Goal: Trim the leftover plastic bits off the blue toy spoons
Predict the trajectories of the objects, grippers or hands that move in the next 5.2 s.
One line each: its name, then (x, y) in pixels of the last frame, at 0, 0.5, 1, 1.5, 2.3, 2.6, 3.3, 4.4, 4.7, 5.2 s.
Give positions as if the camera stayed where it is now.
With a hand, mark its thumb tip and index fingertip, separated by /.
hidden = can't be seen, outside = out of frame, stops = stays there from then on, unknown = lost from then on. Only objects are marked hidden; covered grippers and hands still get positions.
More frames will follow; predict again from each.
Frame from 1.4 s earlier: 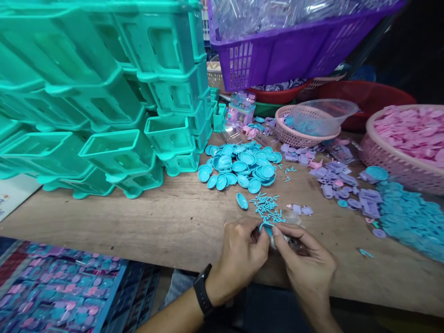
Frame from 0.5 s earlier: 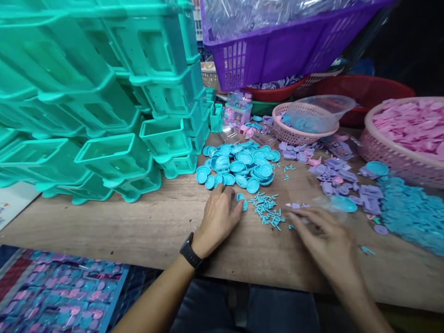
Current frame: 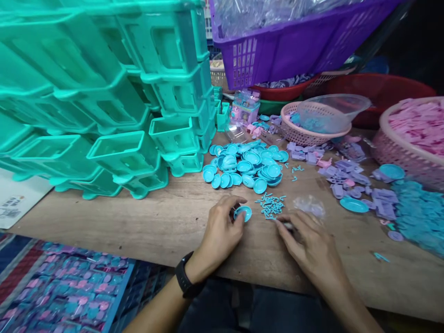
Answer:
white trimming tool with clear plastic wrap: (291, 225) (273, 230) (272, 231) (284, 225) (299, 217) (306, 221) (282, 239) (266, 246) (266, 246) (269, 244)
blue toy spoon: (243, 214) (254, 219) (256, 218) (294, 219) (355, 219) stops
blue toy spoon: hidden hidden hidden hidden hidden (229, 199) (263, 236) (263, 227) stops
left hand: (241, 212)/(248, 205) (251, 222)/(258, 218) (256, 224)/(265, 226) (216, 182)/(221, 176) (225, 184)/(225, 183) (219, 197)/(223, 191) (256, 230)/(263, 231) (256, 228)/(266, 228) (256, 228)/(265, 229) (258, 231)/(263, 238)
right hand: (280, 223)/(276, 223) (261, 222)/(258, 227) (263, 223)/(260, 229) unknown

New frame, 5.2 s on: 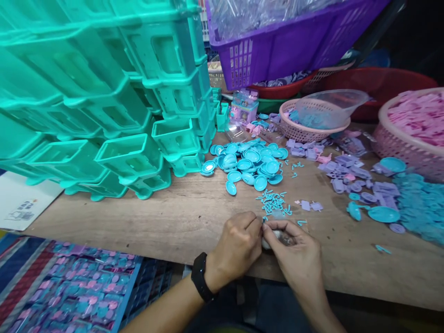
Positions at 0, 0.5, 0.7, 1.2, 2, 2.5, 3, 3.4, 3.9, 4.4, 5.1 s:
white trimming tool with clear plastic wrap: (271, 239) (379, 202) (337, 216) (289, 211) (284, 226) (282, 226) (421, 204) (296, 225) (284, 231) (292, 226) (292, 231)
blue toy spoon: (264, 220) (354, 195) (363, 202) stops
blue toy spoon: (231, 188) (231, 188) (232, 190) (242, 214) (269, 237) (266, 237) (380, 186) hidden hidden hidden hidden
blue toy spoon: hidden hidden hidden (242, 184) (242, 184) (242, 184) (244, 181) (250, 204) (270, 238) (272, 245) (279, 244)
left hand: (259, 226)/(265, 233) (235, 188)/(235, 181) (228, 187)/(229, 185) (239, 210)/(244, 205) (264, 228)/(273, 230) (264, 231)/(274, 236) (244, 184)/(241, 176) (246, 201)/(249, 201) (269, 228)/(277, 225) (268, 234)/(285, 236) (275, 234)/(280, 244)
right hand: (265, 225)/(264, 229) (356, 191)/(358, 191) (323, 203)/(319, 204) (271, 222)/(264, 222) (272, 223)/(267, 218) (273, 226)/(265, 225) (394, 195)/(392, 185) (281, 223)/(278, 224) (280, 222)/(273, 223) (284, 236)/(270, 228) (282, 229)/(278, 226)

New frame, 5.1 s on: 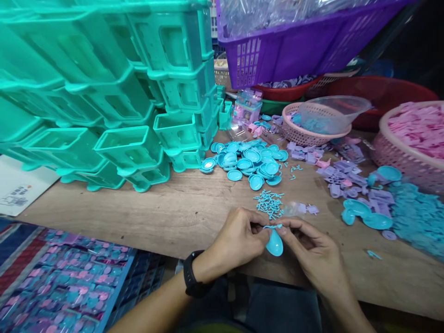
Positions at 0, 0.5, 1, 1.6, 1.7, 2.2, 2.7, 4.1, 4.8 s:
white trimming tool with clear plastic wrap: (287, 231) (292, 226) (421, 208) (320, 213) (320, 215) (317, 219) (307, 230) (288, 239) (305, 221)
blue toy spoon: hidden hidden (258, 181) (249, 199) (246, 202) (248, 213) (263, 228) (272, 245) (362, 190)
blue toy spoon: hidden hidden hidden (255, 193) (251, 197) (241, 196) (241, 196) (241, 196) (241, 200)
left hand: (270, 233)/(274, 243) (265, 234)/(277, 241) (252, 181)/(253, 175) (242, 195)/(249, 191) (239, 199)/(246, 201) (239, 208)/(245, 208) (254, 222)/(263, 220) (263, 235)/(270, 246) (238, 198)/(239, 197)
right hand: (277, 228)/(273, 226) (279, 230)/(273, 230) (397, 189)/(391, 187) (305, 228)/(298, 228) (304, 230)/(297, 225) (300, 228)/(292, 228) (300, 225)/(291, 223) (282, 236)/(277, 237) (291, 214)/(288, 216)

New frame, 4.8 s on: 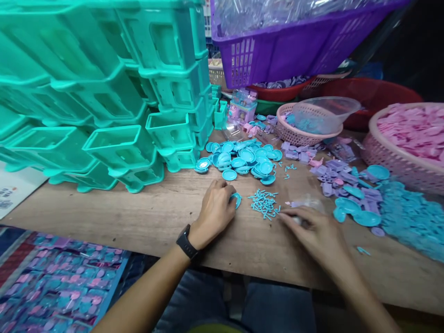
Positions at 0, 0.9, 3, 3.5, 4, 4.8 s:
white trimming tool with clear plastic wrap: (298, 220) (268, 226) (385, 184) (294, 211) (296, 203) (276, 236)
blue toy spoon: (236, 200) (255, 231) (359, 179) stops
blue toy spoon: (230, 175) (230, 175) (230, 175) (238, 210) (246, 219) (267, 235)
left hand: (232, 199)/(234, 198) (253, 222)/(263, 219) (228, 177)/(230, 174) (235, 205)/(237, 200) (245, 213)/(245, 214) (266, 225)/(280, 222)
right hand: (284, 214)/(282, 215) (266, 222)/(266, 221) (364, 176)/(362, 169) (280, 211)/(278, 214) (280, 210)/(276, 211) (273, 224)/(268, 221)

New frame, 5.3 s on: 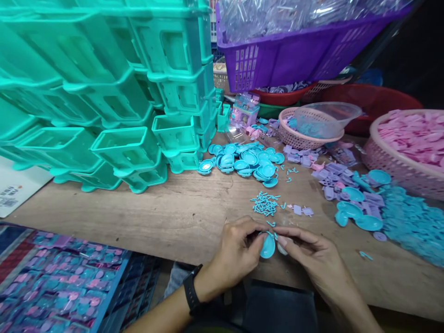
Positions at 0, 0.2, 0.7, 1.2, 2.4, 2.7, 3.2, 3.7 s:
white trimming tool with clear plastic wrap: (282, 247) (282, 243) (297, 242) (287, 242) (323, 204) (363, 196) (289, 210) (263, 225)
blue toy spoon: (267, 245) (269, 244) (266, 236) (268, 231) (313, 196) hidden hidden hidden
blue toy spoon: hidden hidden hidden hidden (271, 180) (274, 180) (241, 197) (253, 211)
left hand: (267, 236)/(274, 234) (264, 236)/(280, 234) (262, 230)/(270, 231) (264, 228)/(269, 233) (279, 216)/(276, 209) (266, 190)/(267, 193) (236, 201)/(239, 205) (249, 209)/(254, 208)
right hand: (276, 237)/(272, 232) (278, 238)/(268, 231) (286, 236)/(284, 231) (277, 235)/(278, 233) (323, 194)/(321, 194) (342, 182)/(337, 184) (280, 205)/(275, 205) (259, 216)/(257, 217)

